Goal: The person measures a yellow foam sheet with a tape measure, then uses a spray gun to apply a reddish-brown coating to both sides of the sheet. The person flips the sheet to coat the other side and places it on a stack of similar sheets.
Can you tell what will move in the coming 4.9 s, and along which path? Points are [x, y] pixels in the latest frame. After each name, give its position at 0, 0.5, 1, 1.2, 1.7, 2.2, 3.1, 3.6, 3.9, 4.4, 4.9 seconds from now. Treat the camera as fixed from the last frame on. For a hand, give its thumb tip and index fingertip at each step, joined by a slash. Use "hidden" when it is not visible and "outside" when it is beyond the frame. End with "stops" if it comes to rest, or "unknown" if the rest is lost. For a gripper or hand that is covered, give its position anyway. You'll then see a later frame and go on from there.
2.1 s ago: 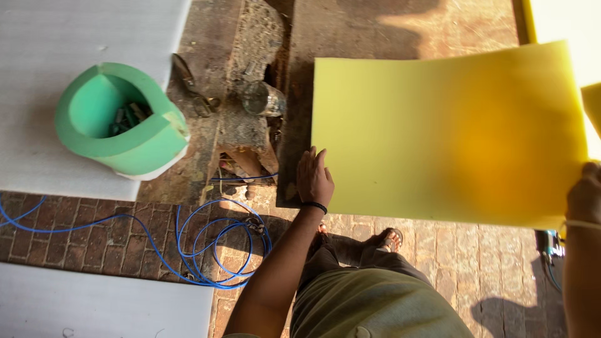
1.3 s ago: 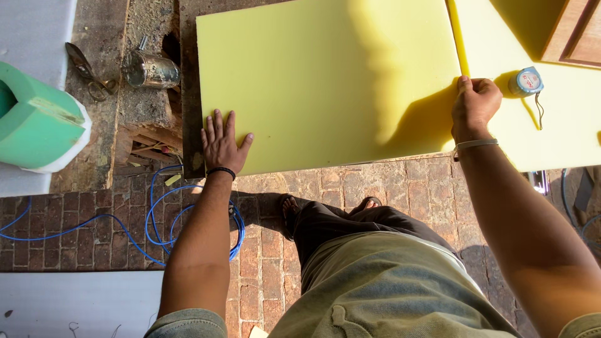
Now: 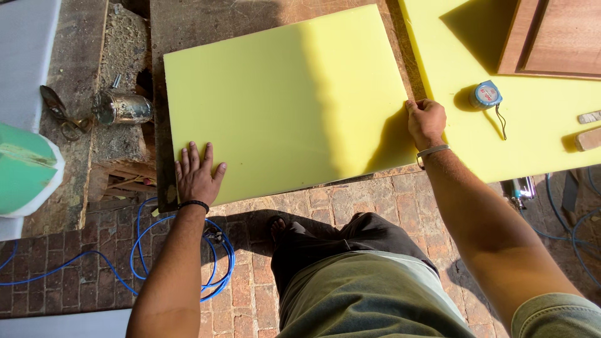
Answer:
yellow foam sheet (top layer): [289, 111] [287, 113] [292, 110] [295, 110] [300, 90] [288, 118] [286, 116] [274, 100] [270, 99] [266, 110] [256, 115]
yellow foam sheet with reddish glue stains (bottom layer): hidden hidden [396, 165] [396, 165] [396, 165] [396, 165] [396, 165] [396, 165] [396, 165] [368, 133] [354, 136]
left hand: [226, 160]/[209, 137] [391, 171]/[393, 157] [393, 155]/[393, 153] [394, 154]/[394, 151] [316, 121]/[327, 125] [402, 159]/[395, 156] [382, 144]/[369, 160] [276, 107]/[290, 110] [268, 101]/[281, 103] [279, 108]/[288, 114] [245, 115]/[254, 120]
right hand: [405, 96]/[409, 105] [398, 101]/[401, 111] [403, 165]/[403, 149] [392, 174]/[394, 166] [396, 168]/[398, 168] [396, 174]/[400, 173] [393, 175]/[397, 173] [396, 171]/[400, 173] [398, 174]/[401, 173] [411, 70]/[389, 88] [384, 88]/[373, 100]

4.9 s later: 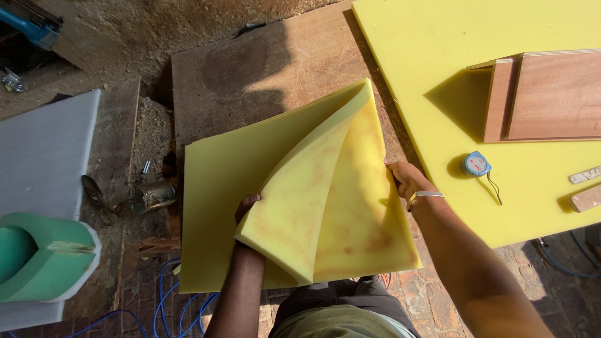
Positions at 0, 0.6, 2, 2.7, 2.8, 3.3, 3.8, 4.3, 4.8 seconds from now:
yellow foam sheet (top layer): [268, 192] [266, 193] [300, 192] [300, 191] [301, 191] [304, 191] [296, 190] [300, 183] [300, 183]
yellow foam sheet with reddish glue stains (bottom layer): [359, 202] [358, 204] [279, 117] stops
left hand: [258, 194]/[267, 197] [247, 196]/[255, 200] [376, 197]/[374, 217] [401, 207]/[391, 222] [402, 208]/[390, 220] [401, 199]/[389, 209] [370, 174]/[362, 155] [375, 190]/[368, 169] [298, 159]/[279, 144]
right hand: [381, 156]/[373, 167] [380, 157]/[370, 168] [359, 255]/[355, 263] [374, 271]/[369, 281] [381, 275]/[377, 281] [394, 238]/[408, 216] [386, 203]/[398, 176] [363, 144]/[374, 120] [345, 128]/[357, 105]

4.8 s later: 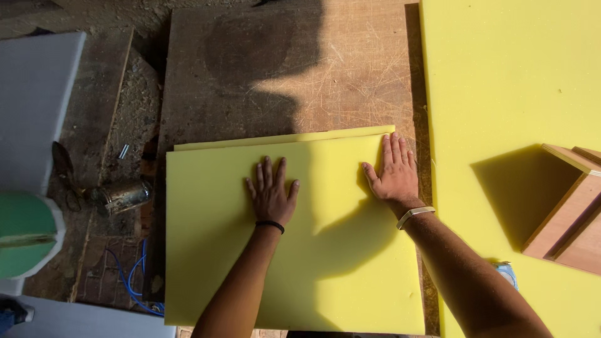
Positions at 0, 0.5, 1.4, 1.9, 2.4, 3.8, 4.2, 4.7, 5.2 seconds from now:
yellow foam sheet (top layer): [291, 235] [291, 235] [291, 235] [291, 235] [291, 235] [291, 235] [290, 235] [249, 235] [250, 235]
yellow foam sheet with reddish glue stains (bottom layer): [286, 138] [286, 138] [286, 138] [286, 138] [286, 138] hidden hidden [307, 182] [276, 146]
long flat steel blade: outside outside outside outside outside outside outside [386, 180] [326, 212]
left hand: [300, 184]/[283, 160] [288, 170]/[266, 145] [229, 171]/[211, 141] [234, 183]/[213, 157] [245, 291]/[225, 262] [421, 287]/[385, 243] [402, 289]/[379, 241] outside/[289, 319] [213, 286]/[197, 288]
right hand: [366, 163]/[390, 135] [295, 171]/[310, 137] [316, 168]/[334, 133] [248, 252]/[260, 217] [259, 269]/[265, 235] outside outside [385, 248]/[390, 233] [350, 266]/[354, 253]

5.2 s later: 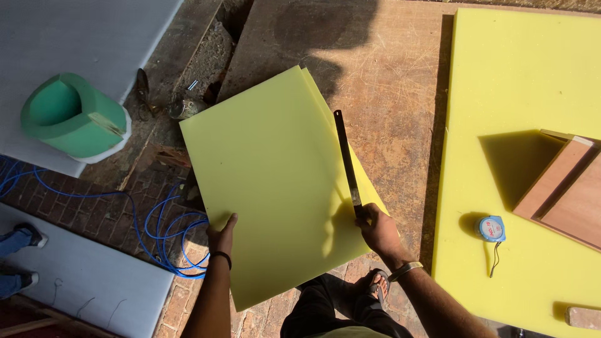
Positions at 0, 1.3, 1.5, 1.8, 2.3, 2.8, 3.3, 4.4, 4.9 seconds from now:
yellow foam sheet (top layer): [277, 183] [303, 139] stops
yellow foam sheet with reddish glue stains (bottom layer): [321, 101] [371, 181] [371, 181] [371, 181] [371, 181] [371, 181] [371, 181] [371, 181] hidden
long flat steel blade: [348, 164] [397, 88] [394, 91] [383, 123] [343, 240] [316, 312] [402, 135] [404, 71] [372, 159]
left hand: [237, 217]/[221, 219] [360, 158]/[357, 139] [362, 156]/[358, 137] [364, 157]/[363, 134] [367, 154]/[368, 131] [367, 159]/[369, 134] [366, 160]/[368, 135] [368, 162]/[365, 139] [363, 160]/[368, 137]
right hand: [357, 222]/[362, 214] [381, 127]/[393, 110] [378, 122]/[389, 107] [366, 160]/[377, 145] [321, 282]/[338, 260] outside [388, 187]/[392, 175] [388, 105]/[401, 94] [355, 198]/[364, 181]

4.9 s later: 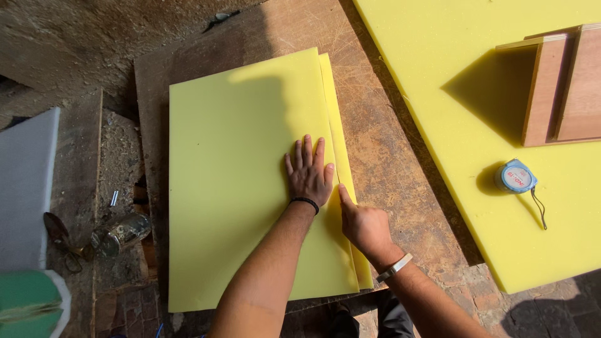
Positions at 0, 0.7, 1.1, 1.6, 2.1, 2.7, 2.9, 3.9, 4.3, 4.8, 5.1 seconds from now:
yellow foam sheet (top layer): [254, 180] [254, 180] [254, 180] [254, 180] [254, 180] [254, 180] [256, 177] [279, 169] [280, 172] [286, 173] [285, 177]
narrow yellow foam strip: [343, 164] [343, 164] [352, 163] [427, 181] outside outside stops
long flat steel blade: [336, 164] [391, 317] [385, 220] [491, 241] [524, 226] [565, 208] [513, 140] [320, 169] [313, 187] [308, 179] [292, 198]
blue tape measure: [516, 177] [516, 177] [516, 177] [516, 177] [516, 177] [516, 177] [516, 177] [342, 212] [329, 227] [325, 218] [320, 228]
left hand: [329, 165]/[319, 139] [345, 185]/[327, 156] [350, 251]/[334, 215] [349, 252]/[334, 216] [355, 266]/[337, 221] [357, 266]/[349, 221] [347, 271]/[339, 223] [263, 265]/[260, 269] [269, 258]/[268, 256] [287, 264]/[291, 262] [277, 273]/[279, 269]
right hand: [343, 210]/[342, 186] outside [386, 275]/[399, 271] [506, 310]/[513, 316] outside [524, 274]/[539, 266] [499, 206]/[537, 192] [345, 221]/[358, 197] [331, 237]/[346, 213] [328, 230]/[343, 201] [322, 243]/[331, 209]

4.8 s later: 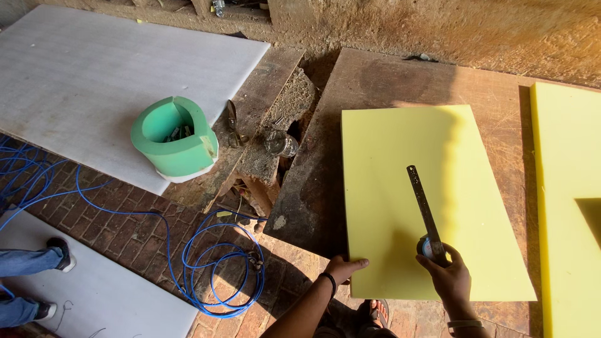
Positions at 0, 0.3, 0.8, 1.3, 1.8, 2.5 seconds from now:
yellow foam sheet (top layer): [424, 197] [418, 200] [414, 202] [423, 205] [424, 211] [422, 211]
long flat steel blade: [425, 213] [402, 217] [392, 219] [407, 221] [364, 250] [354, 251]
blue tape measure: [428, 248] [417, 252] [410, 257] [420, 260] [379, 292] [369, 296]
left hand: [369, 261]/[363, 263] [357, 262]/[350, 261] [357, 271]/[349, 268] [366, 278]/[357, 273] [354, 279]/[349, 269] [355, 285]/[351, 279]
right hand: [419, 259]/[440, 247] [407, 265]/[426, 247] [407, 270]/[419, 248] [414, 274]/[430, 256] [373, 307]/[387, 283] [364, 314]/[379, 289]

